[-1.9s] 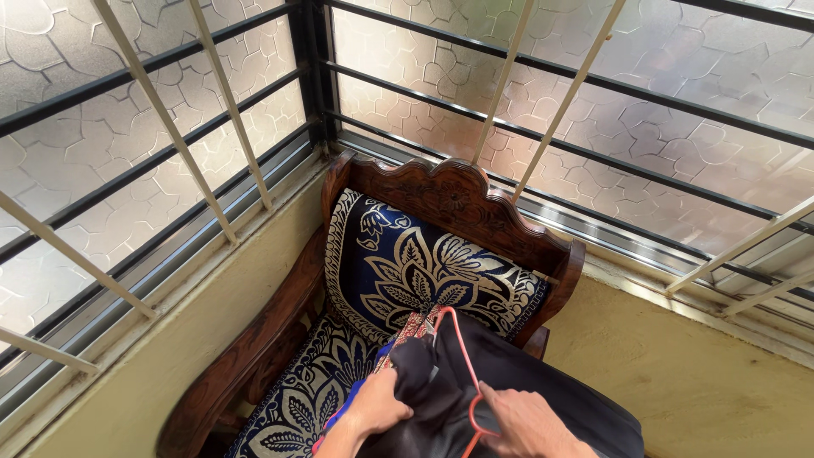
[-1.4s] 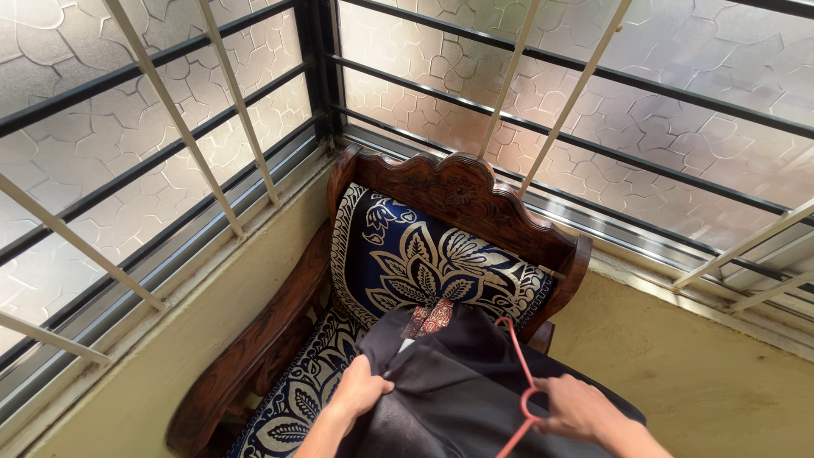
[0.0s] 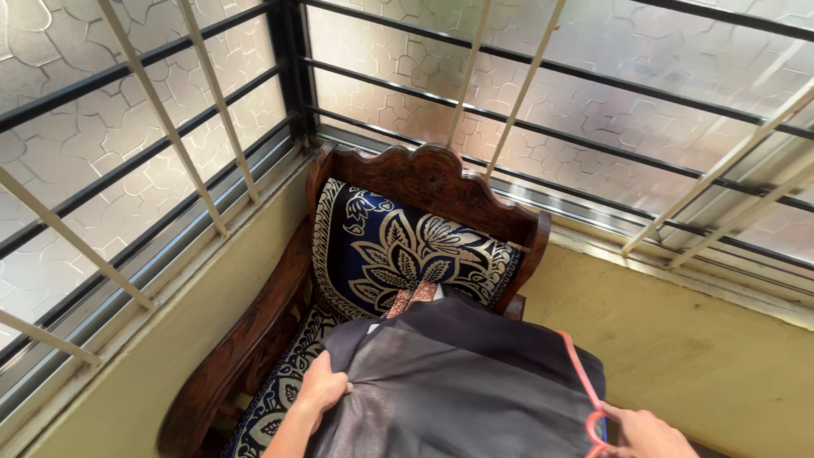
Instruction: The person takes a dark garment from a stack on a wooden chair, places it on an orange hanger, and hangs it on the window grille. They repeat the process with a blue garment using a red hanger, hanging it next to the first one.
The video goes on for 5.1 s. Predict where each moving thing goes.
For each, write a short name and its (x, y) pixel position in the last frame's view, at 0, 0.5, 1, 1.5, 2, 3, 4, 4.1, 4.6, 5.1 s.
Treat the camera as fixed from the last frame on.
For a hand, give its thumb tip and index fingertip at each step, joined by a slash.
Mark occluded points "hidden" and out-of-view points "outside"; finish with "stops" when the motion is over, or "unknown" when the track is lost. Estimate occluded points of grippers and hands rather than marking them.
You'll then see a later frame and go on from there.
dark embroidered garment: (458, 388) (460, 396) (471, 400) (482, 402) (479, 400) (492, 412) (477, 395) (483, 399) (514, 436) (493, 417)
orange plastic hanger: (591, 417) (607, 438) (616, 453) outside outside (661, 444) (591, 419) (603, 424) (692, 436) (664, 419)
left hand: (346, 384)/(338, 361) (341, 385)/(326, 342) outside/(481, 421) outside/(473, 412) (503, 445)/(482, 401) outside (578, 449)/(578, 451) (586, 446)/(579, 442) (634, 434)/(607, 433) (580, 406)/(560, 395)
right hand: (609, 455)/(600, 401) outside/(618, 416) outside/(626, 430) outside/(678, 442) outside/(680, 451) (664, 452)/(661, 421) (592, 424)/(584, 421) (604, 425)/(596, 424) (690, 456)/(697, 426) (667, 441)/(664, 410)

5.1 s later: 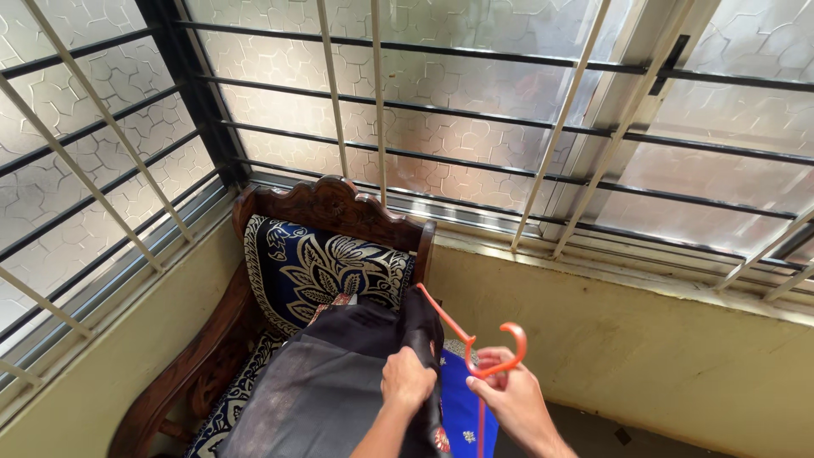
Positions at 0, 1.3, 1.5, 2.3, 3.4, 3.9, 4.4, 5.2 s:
dark embroidered garment: (341, 384) (227, 266) (275, 322) outside hidden hidden outside outside
orange plastic hanger: (473, 366) outside (262, 16) outside outside outside outside outside
left hand: (427, 371)/(415, 365) (193, 110)/(204, 127) (245, 152)/(241, 167) outside unknown
right hand: (471, 383)/(477, 360) (321, 96)/(353, 125) (390, 103)/(430, 128) outside outside outside outside outside

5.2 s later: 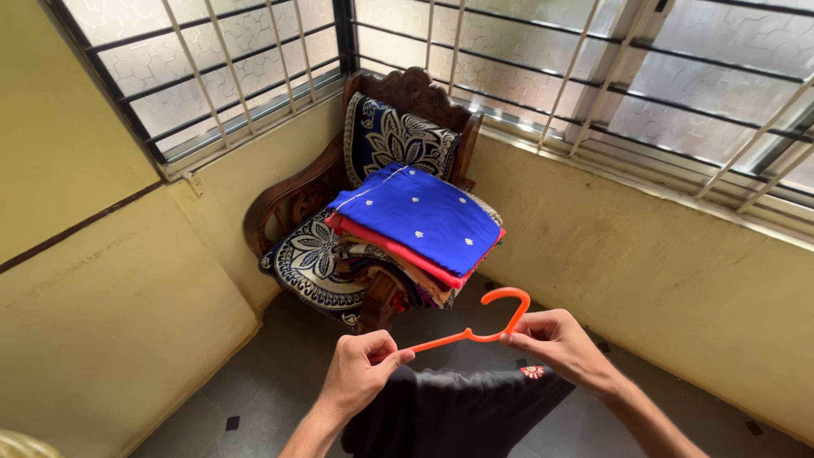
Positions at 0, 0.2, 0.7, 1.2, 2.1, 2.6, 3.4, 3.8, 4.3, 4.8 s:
dark embroidered garment: (452, 413) (453, 417) (461, 402) (466, 402) (473, 413) (490, 410) (503, 396) (470, 385) (438, 375) (483, 352)
orange plastic hanger: (483, 338) (476, 343) (496, 338) (496, 339) (501, 343) (492, 336) (495, 330) (492, 314) (463, 308) (496, 294)
left hand: (411, 356)/(394, 360) (390, 376)/(378, 326) (390, 378)/(390, 365) (373, 374)/(372, 366) (395, 384)/(393, 370) (421, 391)/(419, 380) (458, 348)/(449, 329) (462, 318)/(458, 325) (440, 307)/(435, 315) (476, 302)/(469, 309)
right hand: (506, 339)/(508, 350) (504, 340)/(504, 351) (518, 336)/(525, 349) (522, 338)/(520, 347) (527, 341)/(528, 350) (519, 336)/(522, 345) (520, 331)/(525, 341) (531, 335)/(542, 329) (541, 368)/(530, 319) (545, 291)/(547, 272)

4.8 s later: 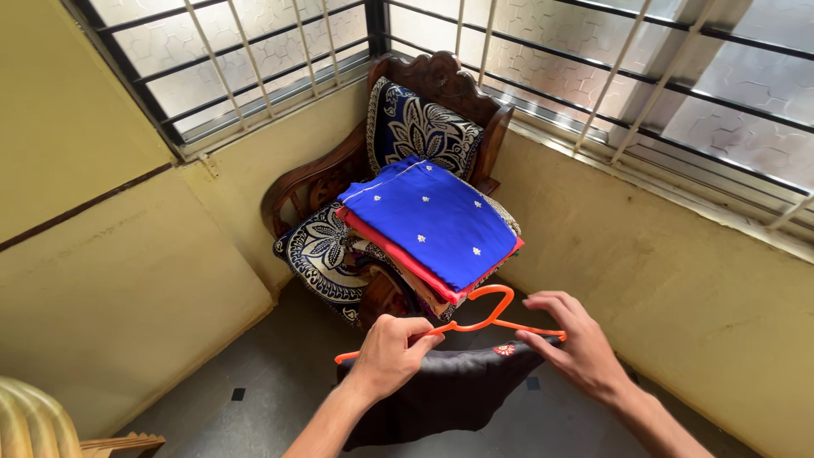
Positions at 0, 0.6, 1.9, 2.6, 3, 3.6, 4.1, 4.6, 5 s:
dark embroidered garment: (439, 394) (462, 386) (468, 378) (475, 382) (473, 384) (456, 394) (425, 402) (420, 403) (394, 346)
orange plastic hanger: (466, 328) (456, 296) (471, 308) (473, 319) (464, 330) (456, 349) (429, 341) (398, 328) (449, 320)
left hand: (437, 336)/(431, 342) (384, 336)/(377, 324) (372, 368)/(368, 355) (419, 340)/(413, 338) (452, 335)/(446, 338) (445, 352)/(440, 360) (413, 342)/(410, 350) (396, 339)/(393, 337) (464, 325)/(459, 319)
right hand: (523, 332)/(532, 309) (497, 285)/(492, 299) (512, 299)/(516, 313) (515, 312)/(521, 326) (497, 326)/(503, 342) (471, 287)/(459, 290) (476, 349)/(477, 340) (453, 355)/(451, 347) (466, 387)/(457, 351)

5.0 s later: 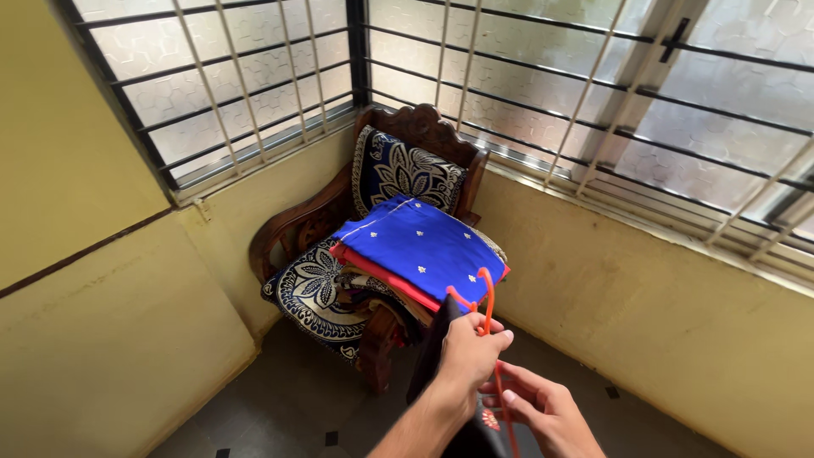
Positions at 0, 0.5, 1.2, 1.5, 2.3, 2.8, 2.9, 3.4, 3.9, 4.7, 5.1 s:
dark embroidered garment: (439, 363) (476, 416) (517, 378) (525, 341) (537, 335) (546, 331) (549, 337) (565, 375) (551, 374) (523, 363) (566, 310)
orange plastic hanger: (487, 333) (507, 335) (514, 268) (563, 230) (576, 204) (568, 216) (562, 219) (564, 241) (566, 267) (529, 280) (507, 161)
left hand: (506, 334)/(497, 331) (498, 334)/(499, 342) (467, 288)/(439, 266) (537, 351)/(518, 333) (530, 398)/(523, 405) (500, 334)/(498, 332) (496, 315)/(493, 299) (534, 299)/(548, 277) (534, 327)/(528, 323) (514, 305)/(523, 266) (529, 316)/(509, 290)
right hand: (509, 393)/(493, 363) (520, 339)/(515, 326) (533, 282)/(519, 300) (574, 238)/(555, 249) (588, 208)/(565, 218) (581, 231)/(571, 246) (580, 235)/(572, 247) (594, 251)/(581, 264) (607, 281)/(615, 260) (550, 320)/(562, 319) (603, 240)/(592, 268)

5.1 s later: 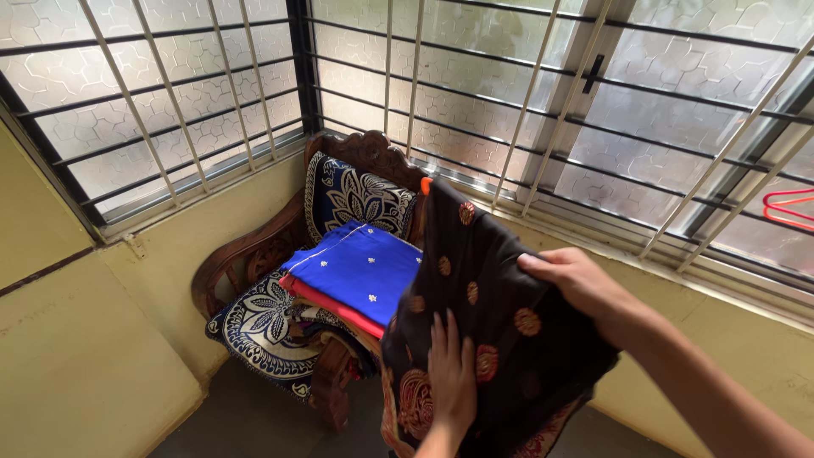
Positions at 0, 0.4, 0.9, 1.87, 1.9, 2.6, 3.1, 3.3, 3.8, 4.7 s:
dark embroidered garment: (496, 331) (514, 328) (510, 317) (486, 412) (486, 413) (470, 382) (493, 371) (509, 373) (448, 362) (466, 377)
orange plastic hanger: (426, 186) (434, 189) (444, 158) (481, 286) (482, 286) (532, 309) (529, 302) (508, 290) (468, 294) (462, 302)
left hand: (464, 339)/(446, 312) (439, 297)/(421, 278) (464, 410)/(453, 389) (399, 298)/(394, 312) (404, 301)/(397, 317) (459, 303)/(440, 314) (460, 302)/(442, 303) (473, 314)/(469, 302) (552, 363)/(555, 355) (409, 350)/(401, 334)
right hand: (521, 260)/(515, 288) (523, 261)/(510, 282) (553, 241)/(541, 268) (521, 388)/(536, 380) (522, 391)/(535, 382) (546, 377)/(545, 352) (572, 323)/(573, 334) (566, 308)/(565, 320) (527, 314)/(526, 330) (525, 313)/(527, 329)

